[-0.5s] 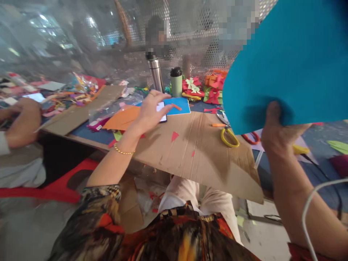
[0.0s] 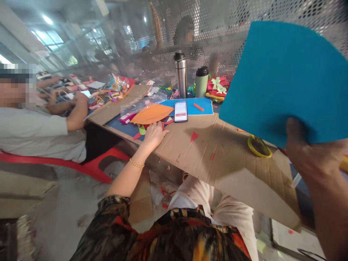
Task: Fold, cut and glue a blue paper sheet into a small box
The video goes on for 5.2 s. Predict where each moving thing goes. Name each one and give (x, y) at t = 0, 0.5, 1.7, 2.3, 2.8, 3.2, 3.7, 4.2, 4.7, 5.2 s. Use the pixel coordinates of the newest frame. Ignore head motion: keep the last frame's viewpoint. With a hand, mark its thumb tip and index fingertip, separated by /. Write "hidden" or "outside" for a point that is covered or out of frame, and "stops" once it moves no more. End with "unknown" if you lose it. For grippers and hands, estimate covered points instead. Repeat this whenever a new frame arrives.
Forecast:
turquoise blue paper sheet: (285, 83) (272, 96) (228, 130) (232, 152) (218, 148) (286, 127) (233, 138) (229, 143) (229, 161) (222, 161)
bunch of red paper scraps: (161, 126) (155, 126) (156, 119) stops
left hand: (166, 130)/(161, 125) (159, 130)/(162, 124) (202, 120)/(208, 108) (196, 170)/(213, 152) (183, 167)/(194, 140) (184, 172)/(189, 149) (157, 157)/(154, 142) (146, 166)/(152, 165) (201, 204)/(218, 169) (223, 144)/(233, 147)
right hand: (283, 121)/(296, 127) (279, 126)/(299, 133) (254, 141)/(244, 125) (249, 175)/(233, 161) (256, 176)/(247, 165) (286, 172)/(310, 213) (269, 175)/(258, 168) (266, 178)/(257, 165) (257, 193)/(243, 177) (238, 190)/(224, 194)

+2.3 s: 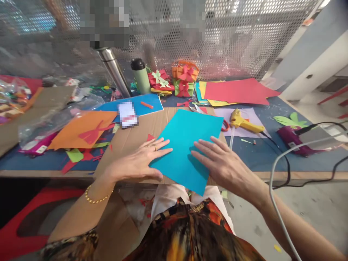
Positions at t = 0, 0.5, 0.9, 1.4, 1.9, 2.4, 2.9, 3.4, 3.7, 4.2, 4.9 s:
turquoise blue paper sheet: (188, 145) (175, 147) (216, 112) (184, 133) (182, 139) (186, 159) (178, 165) (171, 142) (169, 157) (175, 144) (179, 137)
left hand: (163, 176)/(173, 151) (146, 181)/(148, 149) (151, 184)/(148, 157) (110, 186)/(102, 165) (100, 201)/(111, 193) (171, 225)/(178, 173) (174, 145)/(184, 145) (145, 140)/(146, 135) (140, 155)/(156, 149) (156, 154)/(151, 161) (165, 135)/(159, 137)
right hand: (204, 161)/(191, 154) (209, 160)/(201, 154) (225, 148)/(244, 172) (216, 156)/(208, 154) (216, 159)/(207, 153) (213, 178)/(200, 168) (197, 194)/(189, 200) (187, 185)/(188, 156) (196, 175)/(184, 164) (197, 171)/(200, 179) (200, 174)/(201, 160)

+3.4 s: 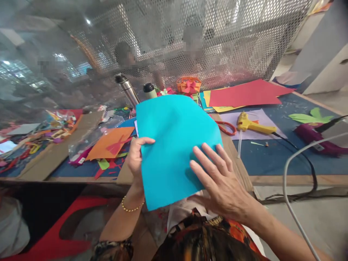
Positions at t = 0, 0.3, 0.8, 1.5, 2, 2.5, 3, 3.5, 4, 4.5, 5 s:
turquoise blue paper sheet: (177, 149) (178, 163) (181, 150) (186, 144) (185, 145) (184, 144) (186, 145) stops
left hand: (155, 148)/(156, 143) (152, 161)/(166, 156) (165, 160)/(162, 166) (174, 143)/(168, 145) (174, 144)/(172, 142) (174, 143)/(173, 142) (175, 143)/(178, 141) (177, 143)/(177, 141) (182, 146)/(178, 141) (181, 149)/(178, 141) (181, 149)/(178, 141)
right hand: (193, 187)/(189, 159) (205, 180)/(193, 170) (204, 175)/(208, 184) (208, 178)/(208, 164) (209, 180)/(207, 168) (209, 180)/(207, 168) (212, 185)/(208, 173) (222, 195)/(211, 181) (226, 188)/(225, 168) (225, 186)/(216, 174) (227, 191)/(217, 183)

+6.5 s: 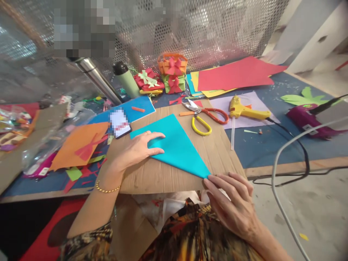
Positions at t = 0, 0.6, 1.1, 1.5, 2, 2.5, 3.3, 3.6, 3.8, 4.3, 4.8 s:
turquoise blue paper sheet: (173, 144) (172, 144) (171, 144) (171, 144) (175, 147) (171, 144) (168, 143) (167, 142) (166, 142) (154, 131) (151, 132)
left hand: (163, 150)/(164, 138) (163, 149)/(167, 139) (167, 151)/(171, 141) (168, 151)/(172, 141) (169, 152)/(173, 141) (138, 143)/(133, 134) (141, 140)/(136, 132) (144, 139)/(139, 136) (145, 141)/(140, 137) (127, 137)/(123, 136) (120, 136)/(116, 133)
right hand: (211, 190)/(203, 183) (203, 186)/(199, 176) (195, 182)/(196, 171) (195, 182)/(196, 172) (174, 137)/(176, 143) (175, 137)/(174, 135) (172, 137)/(172, 135) (172, 137)/(172, 135) (172, 137)/(172, 133) (166, 132)/(168, 113) (174, 128)/(180, 130)

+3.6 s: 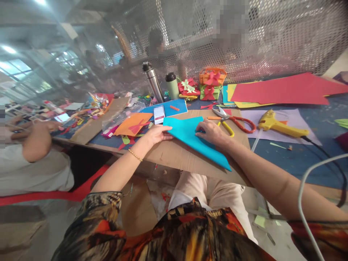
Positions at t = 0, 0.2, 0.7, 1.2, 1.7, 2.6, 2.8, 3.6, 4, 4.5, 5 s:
turquoise blue paper sheet: (191, 136) (190, 135) (185, 121) (184, 120) (182, 64) (189, 143) (189, 138) (192, 136) stops
left hand: (174, 129)/(171, 126) (175, 130)/(172, 127) (168, 120)/(164, 119) (165, 117)/(161, 116) (158, 94)/(153, 93) (165, 146)/(168, 145) (167, 140)/(164, 141) (172, 134)/(161, 136) (173, 134)/(161, 135) (173, 134)/(164, 136) (173, 136)/(168, 136)
right hand: (196, 133)/(197, 132) (196, 133)/(197, 131) (194, 124)/(198, 112) (201, 118)/(205, 125) (209, 83)/(224, 93) (207, 154)/(211, 161) (203, 148)/(215, 157) (204, 146)/(216, 152) stops

